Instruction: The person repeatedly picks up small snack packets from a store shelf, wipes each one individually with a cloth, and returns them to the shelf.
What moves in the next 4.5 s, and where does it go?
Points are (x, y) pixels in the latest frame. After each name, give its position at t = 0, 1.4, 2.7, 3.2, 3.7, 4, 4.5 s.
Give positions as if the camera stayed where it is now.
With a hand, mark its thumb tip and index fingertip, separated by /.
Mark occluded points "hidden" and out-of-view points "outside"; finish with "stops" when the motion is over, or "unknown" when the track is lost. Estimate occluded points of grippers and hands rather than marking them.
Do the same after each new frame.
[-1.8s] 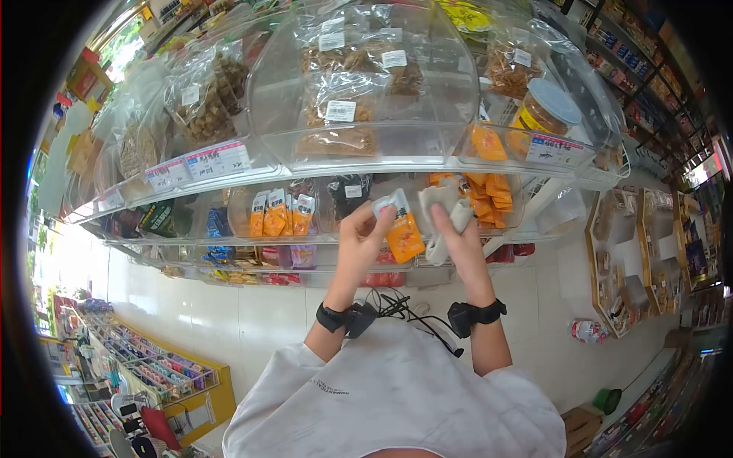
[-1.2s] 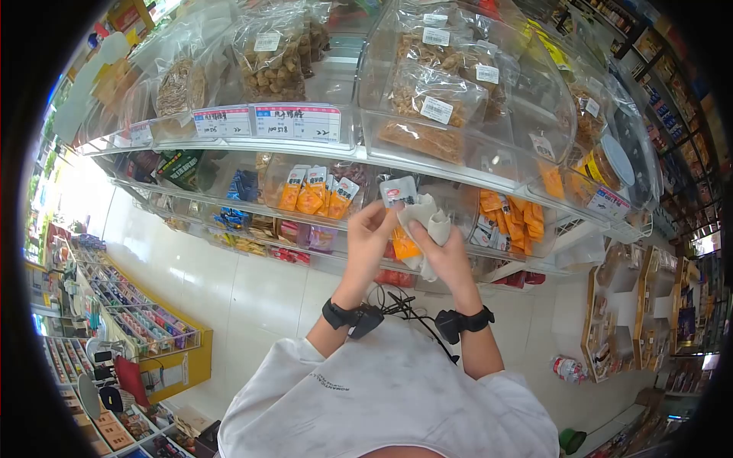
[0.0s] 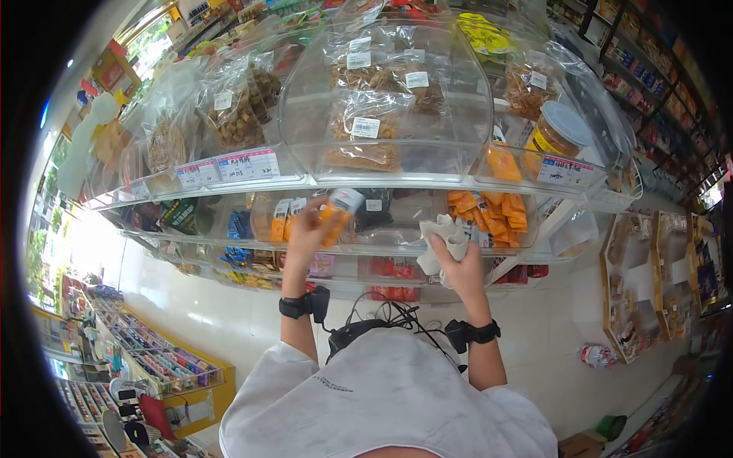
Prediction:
white cloth: (443, 242) (484, 253) (543, 290) (503, 270) (492, 255) (489, 246) (498, 241)
orange and white snack packet: (337, 214) (290, 219) hidden hidden hidden hidden hidden
orange and white snack packet: hidden hidden (471, 190) (510, 243) (446, 239) (462, 268) (477, 257)
left hand: (338, 214)/(331, 202) (299, 218)/(292, 218) (483, 206)/(483, 204) (485, 252)/(487, 237) (451, 229)/(453, 229) (470, 256)/(468, 243) (478, 246)/(479, 218)
right hand: (434, 241)/(435, 239) (483, 254)/(481, 250) (556, 286)/(550, 276) (503, 261)/(500, 250) (493, 247)/(486, 242) (487, 237)/(483, 234) (496, 237)/(496, 232)

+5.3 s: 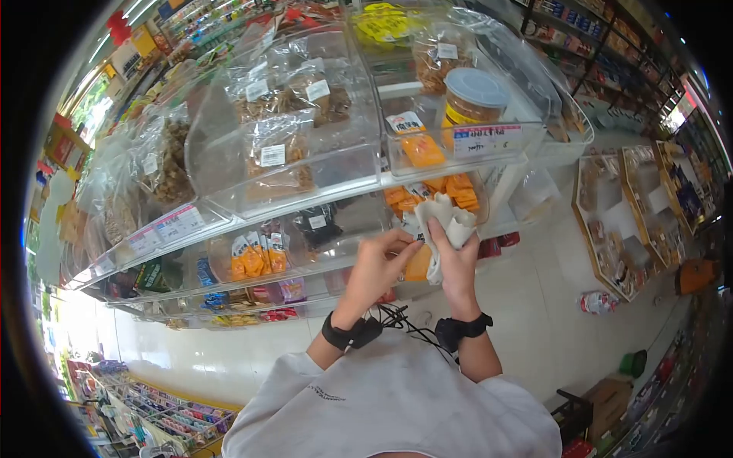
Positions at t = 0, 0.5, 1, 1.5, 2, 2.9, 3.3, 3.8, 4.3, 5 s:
white cloth: (444, 226) (436, 235) (442, 256) (431, 244) (480, 225) (428, 246) (446, 239) (416, 256) (426, 253) (401, 252)
orange and white snack packet: (417, 252) (407, 237) (403, 247) (409, 218) (394, 235) (402, 250) (412, 252) (401, 235) (393, 229) (255, 258)
left hand: (419, 246)/(414, 247) (406, 233)/(404, 236) (392, 238)/(395, 241) (403, 234)/(399, 223) (386, 226)/(389, 224) (407, 229)/(404, 222) (412, 233)/(409, 233) (395, 222)/(394, 224) (376, 228)/(377, 227) (253, 243)/(260, 244)
right hand: (440, 220)/(442, 213) (423, 232)/(424, 227) (433, 248)/(428, 230) (426, 254)/(427, 230) (471, 226)/(468, 218) (417, 243)/(414, 236) (435, 232)/(433, 226) (400, 262)/(400, 248) (414, 248)/(414, 236) (393, 248)/(395, 235)

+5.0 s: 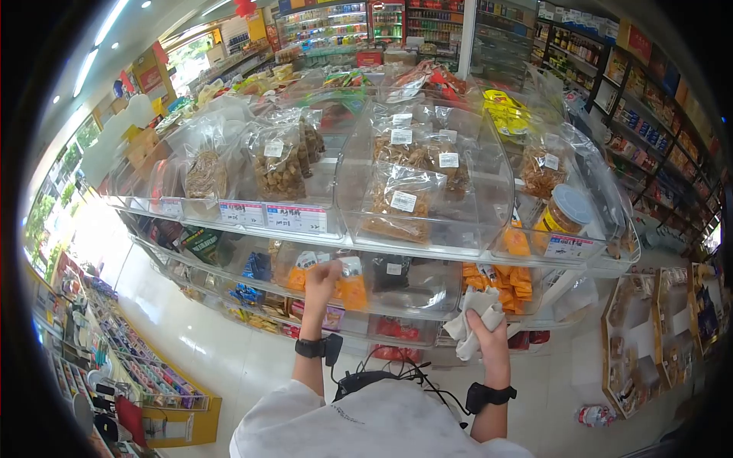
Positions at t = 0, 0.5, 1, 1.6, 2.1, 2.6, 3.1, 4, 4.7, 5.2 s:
white cloth: (475, 317) (477, 320) (492, 325) (533, 332) (550, 342) (552, 347) (545, 345) (531, 321) (526, 313) (516, 312)
orange and white snack packet: (333, 278) (305, 267) hidden hidden hidden hidden hidden hidden hidden hidden
orange and white snack packet: hidden hidden hidden hidden hidden (488, 277) (490, 284) (502, 309) (508, 300) (491, 328)
left hand: (338, 265)/(342, 268) (313, 251)/(312, 250) (347, 276)/(347, 272) (480, 323)/(477, 321) (501, 295)/(503, 285) (505, 285)/(497, 266) (493, 283)/(492, 266) (498, 311)/(499, 300) (505, 314)/(512, 295) (497, 314)/(492, 319)
right hand: (472, 312)/(474, 302) (477, 314)/(479, 304) (493, 318)/(493, 310) (533, 328)/(535, 317) (555, 336)/(553, 327) (556, 340)/(554, 333) (554, 338)/(551, 329) (538, 311)/(529, 304) (525, 312)/(519, 304) (515, 303)/(514, 301)

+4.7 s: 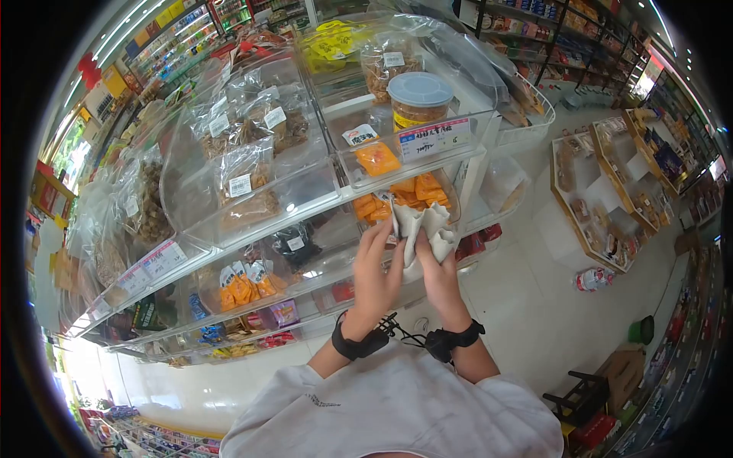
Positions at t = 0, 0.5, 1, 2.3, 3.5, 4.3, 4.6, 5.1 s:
white cloth: (424, 232) (416, 234) (437, 225) (414, 227) (387, 250) (456, 244) (482, 250) (501, 255)
orange and white snack packet: (394, 228) (396, 263) (385, 251) (364, 242) (238, 266) hidden hidden hidden
left hand: (400, 244)/(395, 220) (394, 246)/(394, 253) (377, 240)/(379, 245) (354, 232)/(362, 237) (227, 264)/(232, 264) (351, 234)/(359, 232) (405, 215)/(400, 213) (403, 204)/(381, 188)
right hand: (419, 232)/(412, 225) (408, 226)/(411, 222) (438, 213)/(431, 212) (401, 240)/(401, 231) (379, 239)/(383, 227) (457, 230)/(460, 217) (488, 239)/(484, 228) (506, 245)/(503, 233)

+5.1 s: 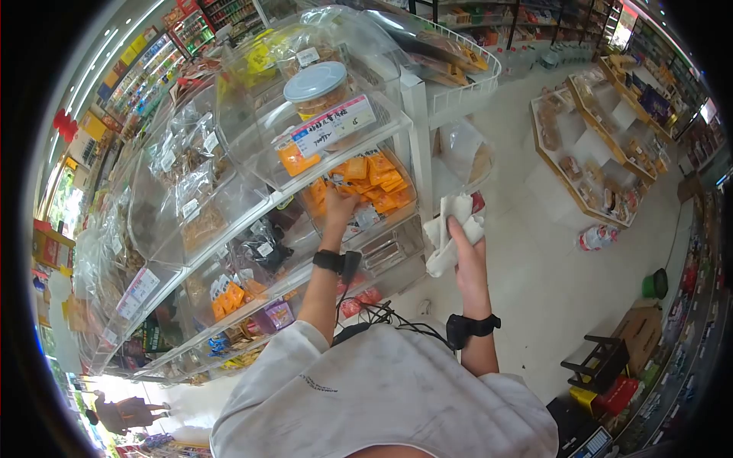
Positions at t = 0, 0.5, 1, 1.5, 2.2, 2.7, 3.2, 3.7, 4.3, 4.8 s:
white cloth: (451, 230) (397, 240) (382, 240) (383, 222) (387, 216) (361, 215) (368, 209) (365, 208) (356, 229) (346, 234)
orange and white snack packet: (341, 190) (378, 211) (339, 215) (362, 232) (356, 227) (343, 222) (351, 245) (344, 245) (331, 222) (300, 234)
left hand: (358, 193)/(336, 181) (363, 235)/(348, 198) (343, 236)/(346, 230) (371, 253)/(371, 255) (355, 250)/(359, 250) (339, 220)/(346, 210) (346, 232)/(351, 243) (336, 232)/(344, 243) (317, 224)/(319, 219) (281, 224)/(299, 222)
right hand: (454, 219)/(453, 206) (390, 225)/(388, 218) (367, 232)/(367, 227) (372, 212)/(373, 202) (369, 208)/(371, 196) (349, 223)/(349, 219) (349, 205)/(351, 203) (349, 203)/(349, 202) (344, 239)/(347, 227) (352, 247)/(344, 228)

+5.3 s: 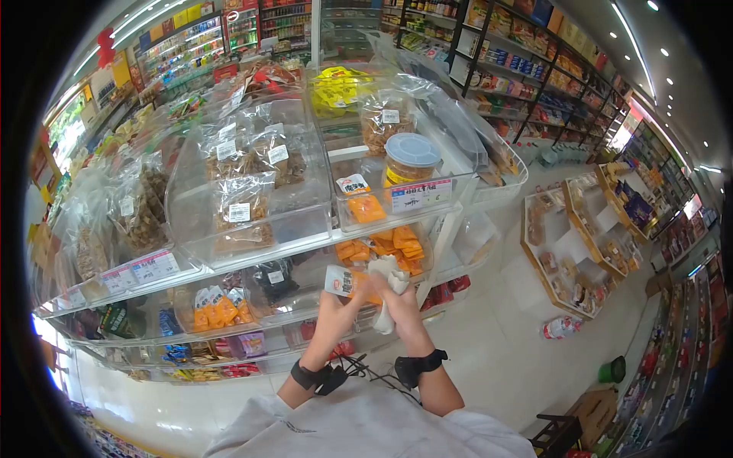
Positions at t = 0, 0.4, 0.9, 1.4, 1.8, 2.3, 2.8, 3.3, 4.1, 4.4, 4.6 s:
white cloth: (387, 286) (383, 293) (327, 297) (326, 299) (357, 295) (436, 292) (466, 290) (420, 278) (408, 273) (407, 275) (392, 272)
orange and white snack packet: (353, 284) (300, 272) (292, 286) (218, 290) (211, 301) hidden hidden hidden hidden hidden hidden
orange and white snack packet: hidden hidden hidden hidden hidden hidden (378, 230) (403, 265) (385, 297) (382, 292) (368, 296)
left hand: (362, 281)/(361, 278) (298, 269)/(293, 265) (292, 292)/(292, 291) (214, 288)/(215, 290) (221, 298)/(211, 290) (361, 265)/(364, 257) (383, 234)/(384, 225) (403, 278)/(400, 276) (390, 306)/(382, 301) (383, 303)/(380, 306) (373, 291)/(373, 296)
right hand: (374, 277)/(374, 269) (373, 284)/(372, 278) (316, 289)/(315, 288) (315, 286)/(316, 282) (350, 284)/(350, 277) (443, 279)/(442, 267) (474, 285)/(473, 274) (418, 268)/(416, 256) (405, 258)/(402, 254) (405, 257)/(398, 253) (385, 268)/(384, 250)

